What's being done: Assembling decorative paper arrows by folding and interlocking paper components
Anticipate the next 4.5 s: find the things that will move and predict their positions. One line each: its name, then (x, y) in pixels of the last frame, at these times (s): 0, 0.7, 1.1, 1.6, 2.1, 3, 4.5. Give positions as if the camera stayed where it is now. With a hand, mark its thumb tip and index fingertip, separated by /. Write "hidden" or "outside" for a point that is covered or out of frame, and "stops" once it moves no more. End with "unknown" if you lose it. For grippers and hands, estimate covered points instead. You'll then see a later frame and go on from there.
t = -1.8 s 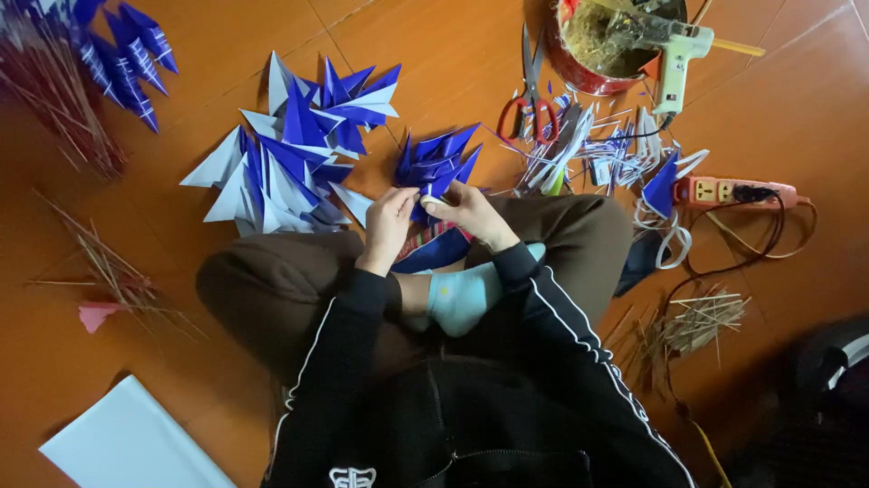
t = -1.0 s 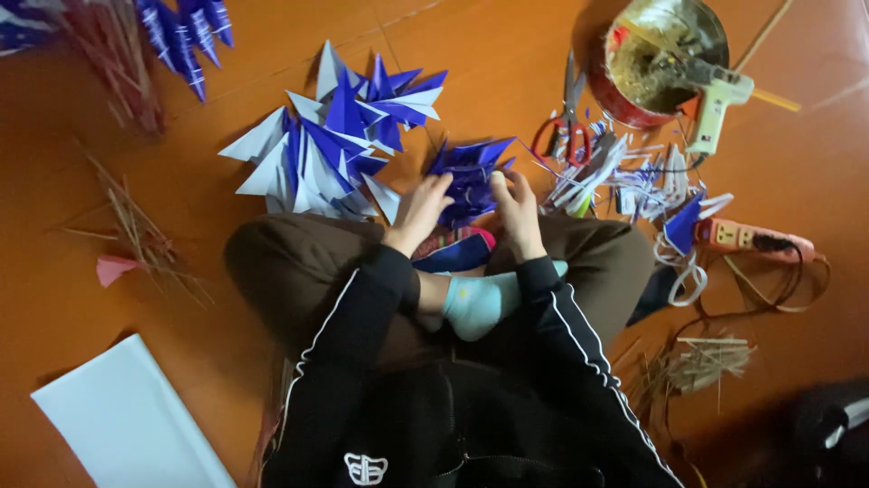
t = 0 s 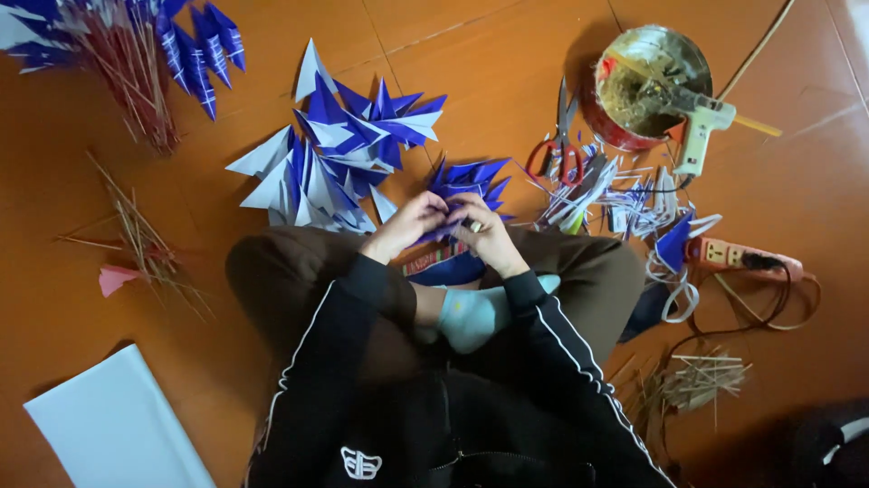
small white stapler: (474, 228) (481, 248) (477, 253) (477, 257) (484, 225) (466, 225) (506, 205)
blue folded paper arrowhead: (445, 217) (465, 206) (467, 218) (452, 232) (464, 215) (462, 211) hidden
left hand: (442, 214)/(443, 205) (454, 217)/(445, 217) (446, 207)/(451, 216) (449, 223)/(450, 208) (457, 226)/(455, 222) (449, 217)/(452, 216) (419, 143)/(425, 129)
right hand: (446, 230)/(445, 219) (477, 207)/(481, 206) (472, 216)/(474, 213) (452, 232)/(456, 226) (459, 220)/(469, 202) (458, 231)/(466, 222) (507, 194)/(494, 185)

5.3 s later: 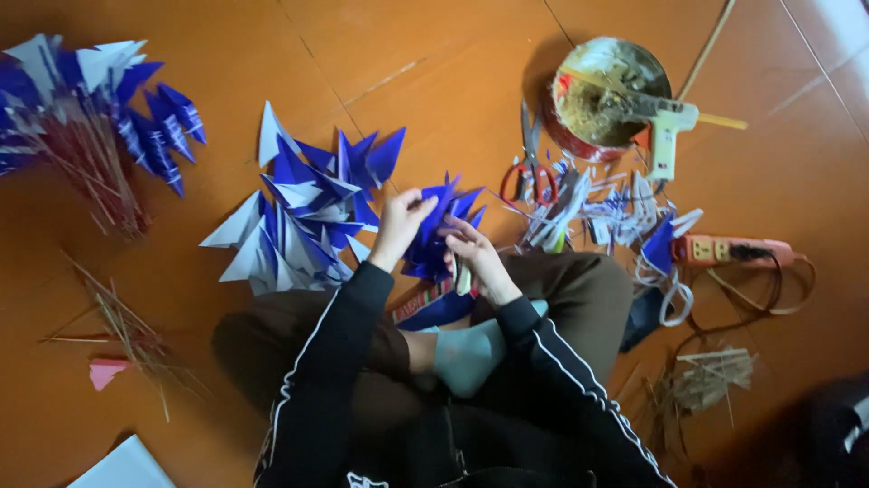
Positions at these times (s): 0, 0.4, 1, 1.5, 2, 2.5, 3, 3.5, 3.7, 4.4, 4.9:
small white stapler: (462, 275) (462, 269) (462, 280) (454, 261) (465, 247) (459, 239) (454, 251) (481, 235) (479, 231) (470, 248) (459, 255)
blue folded paper arrowhead: (437, 206) (443, 229) (442, 249) (434, 262) (444, 240) (437, 225) (438, 240) hidden hidden hidden hidden
blue folded paper arrowhead: (384, 156) (384, 156) (384, 156) (384, 156) (384, 156) (384, 156) (384, 156) (384, 156) (384, 156) (418, 166) (440, 220)
left hand: (440, 202)/(430, 211) (434, 239)/(430, 238) (436, 241)/(437, 233) (434, 245)/(438, 228) (433, 241)/(433, 244) (425, 229)/(425, 234) (436, 238)/(441, 233) (425, 235)/(427, 233) (394, 201)/(396, 196) (413, 172)/(408, 160) (432, 233)/(431, 215)
right hand: (449, 238)/(447, 218) (459, 228)/(461, 227) (446, 246)/(447, 240) (435, 259)/(438, 254) (438, 242)/(447, 235) (464, 222)/(453, 217) (443, 242)/(447, 242) (474, 216)/(478, 214) (489, 209)/(475, 217) (454, 247)/(454, 241) (447, 226)/(446, 221)

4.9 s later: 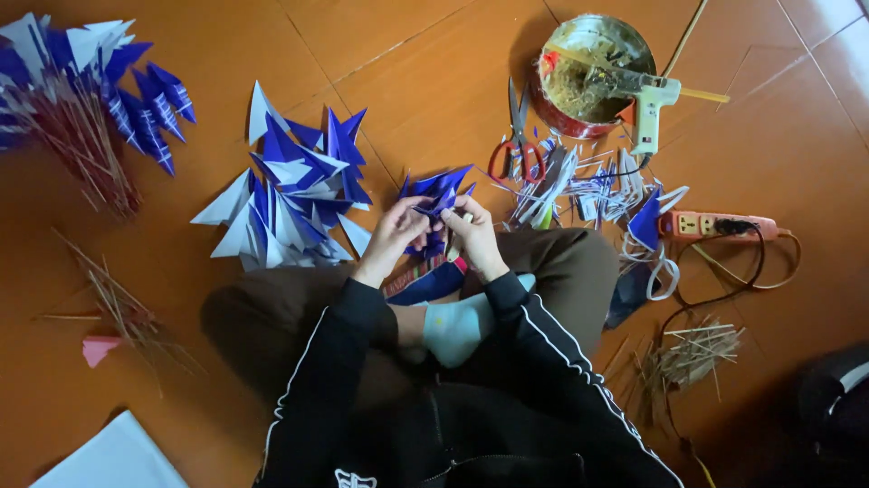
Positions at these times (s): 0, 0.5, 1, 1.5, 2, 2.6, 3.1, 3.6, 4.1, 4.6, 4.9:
small white stapler: (458, 241) (457, 260) (462, 259) (464, 226) (483, 218) (443, 231) (456, 222) (471, 214) (469, 225) (445, 243) (452, 256)
blue folded paper arrowhead: (437, 205) (438, 233) (429, 240) (435, 220) (439, 209) (435, 220) (434, 215) hidden hidden hidden hidden
blue folded paper arrowhead: hidden hidden hidden hidden hidden hidden hidden hidden (331, 175) (423, 233) (434, 220)
left hand: (429, 218)/(428, 200) (412, 220)/(418, 224) (429, 225)/(422, 213) (433, 223)/(425, 199) (422, 223)/(421, 223) (429, 222)/(433, 218) (416, 217)/(420, 216) (349, 198)/(331, 183) (358, 194)/(349, 194) (413, 223)/(419, 214) (425, 227)/(424, 223)
right hand: (445, 211)/(444, 206) (450, 219)/(451, 215) (433, 240)/(436, 231) (435, 228)/(443, 218) (488, 192)/(478, 196) (440, 235)/(445, 230) (451, 215)/(457, 211) (474, 203)/(460, 215) (451, 223)/(460, 213) (431, 237)/(410, 217) (440, 221)/(442, 221)

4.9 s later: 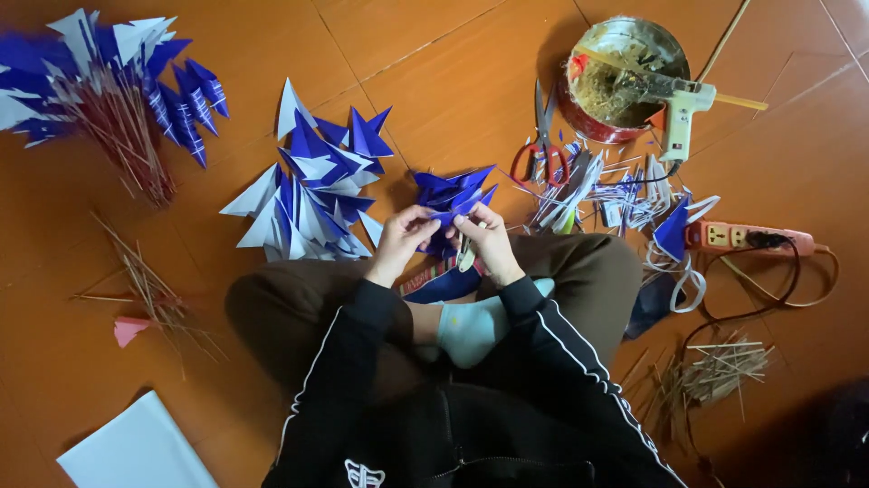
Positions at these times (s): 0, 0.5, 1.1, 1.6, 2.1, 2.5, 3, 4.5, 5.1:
small white stapler: (466, 252) (468, 257) (470, 253) (462, 239) (478, 223) (483, 225) (457, 222) (485, 208) (469, 236)
blue folded paper arrowhead: (449, 216) (449, 226) (439, 233) (442, 232) (452, 217) (440, 199) (440, 217) hidden hidden
blue folded paper arrowhead: hidden hidden hidden hidden hidden hidden hidden (371, 138) (447, 225)
left hand: (440, 222)/(439, 218) (431, 217)/(433, 220) (435, 228)/(435, 210) (439, 220)/(442, 209) (445, 220)/(447, 225) (427, 207)/(427, 214) (433, 209)/(433, 210) (391, 155)/(377, 151) (433, 217)/(445, 201)
right hand: (456, 217)/(457, 216) (465, 216)/(463, 217) (445, 238)/(445, 232) (444, 242)/(444, 234) (451, 219)/(460, 198) (501, 186)/(489, 185) (449, 226)/(453, 219) (489, 200)/(475, 201) (450, 232)/(445, 212)

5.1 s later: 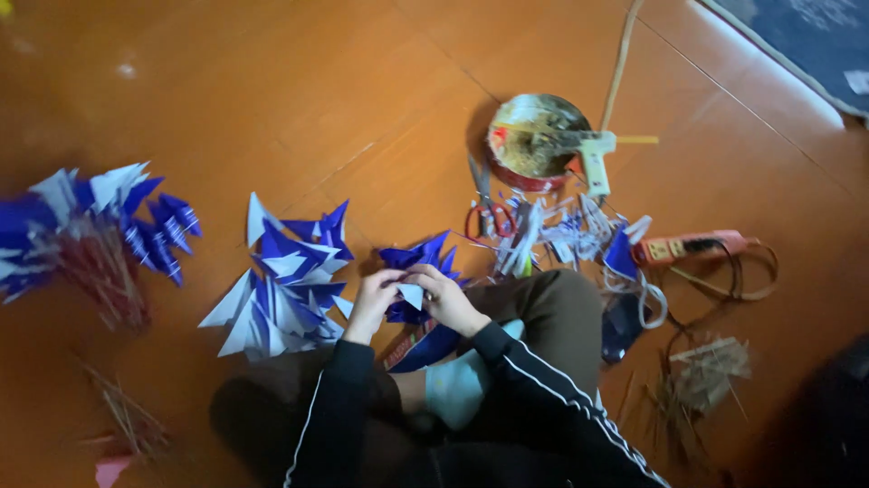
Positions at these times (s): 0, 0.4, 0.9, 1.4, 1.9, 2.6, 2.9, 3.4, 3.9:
small white stapler: (430, 298) (433, 305) (431, 310) (434, 315) (424, 301) (435, 282) (442, 293) (415, 288) (420, 288)
blue folded paper arrowhead: (410, 293) (407, 272) (413, 279) (407, 295) (407, 305) (418, 283) (412, 270) (407, 277) (416, 278)
right hand: (414, 298)/(403, 281) (416, 271)/(423, 267) (420, 275)/(420, 272) (409, 291)/(409, 282) (409, 308)/(409, 305) (415, 285)/(415, 260) (434, 265)/(443, 241) (409, 294)/(417, 288) (411, 291)/(417, 286)

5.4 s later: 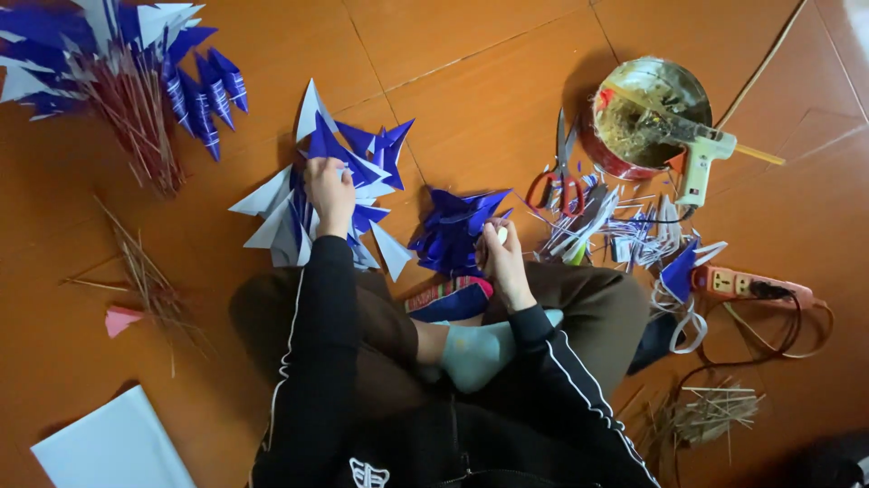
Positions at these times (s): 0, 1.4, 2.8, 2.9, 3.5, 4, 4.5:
small white stapler: (500, 237) (475, 230) (478, 253) (477, 253) (475, 263) (477, 266) (461, 252)
blue folded paper arrowhead: (327, 146) (454, 224) (462, 219) (460, 220) (456, 234) (447, 246) (442, 254)
left hand: (349, 175)/(343, 169) (459, 234)/(457, 209) (450, 229)/(447, 230) (448, 227)/(445, 229) (446, 228)/(447, 221) (443, 231)/(444, 223) (436, 241)/(450, 215)
right hand: (490, 223)/(488, 223) (454, 234)/(459, 222) (478, 218)/(483, 217) (479, 217)/(484, 215) (459, 230)/(462, 225) (452, 246)/(455, 238) (446, 261)/(447, 257)

